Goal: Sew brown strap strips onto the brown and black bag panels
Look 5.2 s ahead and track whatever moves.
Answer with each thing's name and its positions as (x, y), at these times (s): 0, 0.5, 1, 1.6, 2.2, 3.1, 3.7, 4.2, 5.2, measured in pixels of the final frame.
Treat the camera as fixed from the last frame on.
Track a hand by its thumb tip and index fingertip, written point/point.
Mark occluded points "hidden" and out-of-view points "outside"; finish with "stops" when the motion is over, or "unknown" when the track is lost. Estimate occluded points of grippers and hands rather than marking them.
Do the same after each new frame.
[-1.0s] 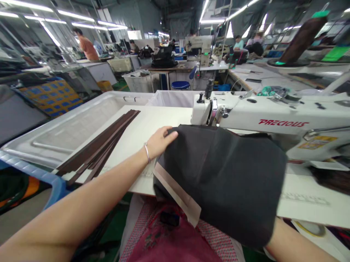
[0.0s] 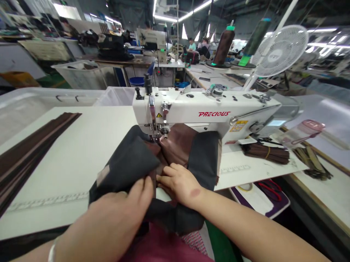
brown and black bag panel: (161, 167) (167, 166) (169, 166) (170, 164) (148, 166) (169, 159) (169, 158) stops
brown strap strip: hidden (151, 172) (152, 174) (153, 176) (153, 176) (158, 167) (158, 163) (155, 165) (154, 162)
left hand: (131, 203)/(151, 186) (134, 186)/(145, 179) (145, 180)/(149, 171) (150, 195)/(149, 180) unknown
right hand: (162, 182)/(160, 174) (162, 187)/(157, 183) (161, 187)/(157, 185) (161, 182)/(158, 184) (161, 180)/(158, 180) (161, 169)/(160, 174) (161, 168)/(161, 174) (160, 168)/(160, 173) (158, 175)/(159, 173)

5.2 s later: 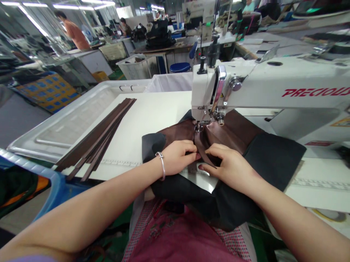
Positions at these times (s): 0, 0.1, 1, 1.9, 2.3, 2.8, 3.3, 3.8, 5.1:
brown and black bag panel: (218, 146) (218, 145) (216, 152) (218, 153) (217, 153) (218, 153) (219, 152) (217, 146) (214, 142)
brown strap strip: (201, 150) (201, 150) (194, 139) (198, 163) (198, 157) (196, 143) (199, 142) (200, 163) (200, 152)
left hand: (200, 156)/(196, 163) (200, 157)/(195, 163) (200, 148)/(190, 158) (193, 148)/(198, 138) (197, 170)/(201, 162) (199, 152)/(189, 162) (201, 154)/(195, 162) (199, 167)/(200, 164) (198, 149)/(198, 148)
right hand: (204, 164)/(206, 162) (204, 163)/(207, 164) (208, 181)/(199, 173) (209, 181)/(201, 177) (210, 183)/(201, 177) (211, 183)/(199, 174) (210, 183)/(200, 175) (211, 167)/(204, 157) (209, 151)/(202, 142)

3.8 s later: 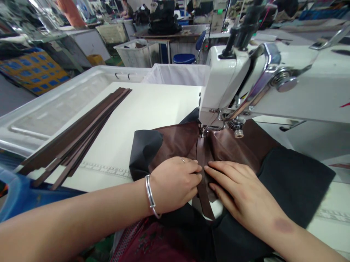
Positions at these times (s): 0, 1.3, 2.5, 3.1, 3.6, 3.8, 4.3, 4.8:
brown and black bag panel: (225, 160) (222, 153) (220, 149) (222, 149) (223, 148) stops
brown strap strip: (203, 178) (203, 163) (200, 149) (205, 145) (209, 147) (204, 144) (209, 142) (206, 143)
left hand: (201, 185)/(203, 180) (201, 160)/(200, 157) (192, 152)/(198, 140) (194, 163)/(194, 157) (192, 159)/(191, 159) (193, 158)/(193, 157) (195, 156)/(202, 149) (200, 152)/(200, 152)
right hand: (216, 185)/(207, 171) (214, 163)/(206, 151) (211, 164)/(204, 155) (212, 157)/(210, 153) (212, 155)/(214, 161) (209, 160)/(208, 157) (208, 155)/(205, 154) (208, 155)/(206, 154)

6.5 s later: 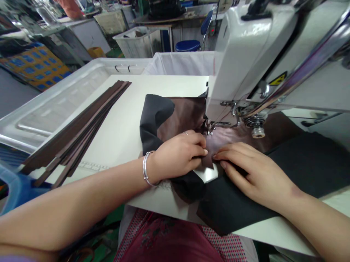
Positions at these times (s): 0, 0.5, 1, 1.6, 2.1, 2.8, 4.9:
brown and black bag panel: (230, 146) (227, 143) (227, 141) (228, 140) (226, 139) (225, 142) (228, 145)
brown strap strip: (208, 151) (207, 156) (208, 150) (208, 143) (209, 142) (209, 141) hidden
left hand: (206, 158)/(206, 156) (205, 161)/(207, 158) (206, 152)/(206, 151) (206, 146)/(206, 144) stops
right hand: (224, 166)/(213, 160) (221, 165)/(212, 154) (221, 158)/(211, 147) (220, 154)/(211, 143) (219, 152)/(210, 141) (219, 150)/(211, 141) (213, 143)/(206, 146)

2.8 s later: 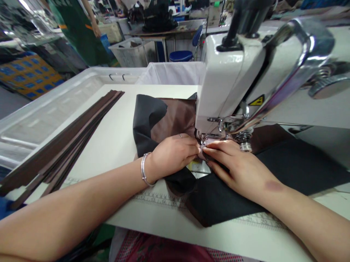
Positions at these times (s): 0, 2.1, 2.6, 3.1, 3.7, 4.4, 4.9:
brown and black bag panel: (218, 153) (220, 156) (194, 170) (193, 175) (192, 176) (193, 175) (195, 175)
right hand: (212, 162)/(203, 152) (206, 154)/(199, 157) (219, 151)/(212, 151) unknown

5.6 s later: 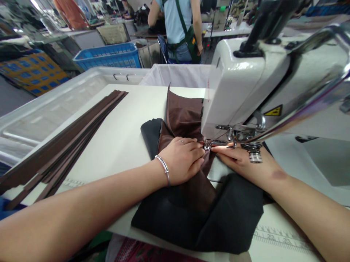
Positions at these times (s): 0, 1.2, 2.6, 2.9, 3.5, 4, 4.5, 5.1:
brown and black bag panel: (198, 180) (198, 175) (249, 191) (247, 187) (232, 188) (230, 180) (239, 182) (239, 183)
left hand: (204, 161)/(206, 153) (201, 155)/(203, 148) (197, 167)/(204, 170) (199, 163)/(202, 165) (201, 179)/(214, 168) (200, 180)/(214, 169) (198, 180)/(212, 175) (202, 179)/(210, 172)
right hand: (223, 151)/(213, 151) (226, 156)/(217, 152) (238, 228)/(240, 221) (210, 232)/(210, 192) (246, 173)/(239, 168) (223, 155)/(231, 148) (227, 199)/(212, 181) (216, 208)/(209, 183)

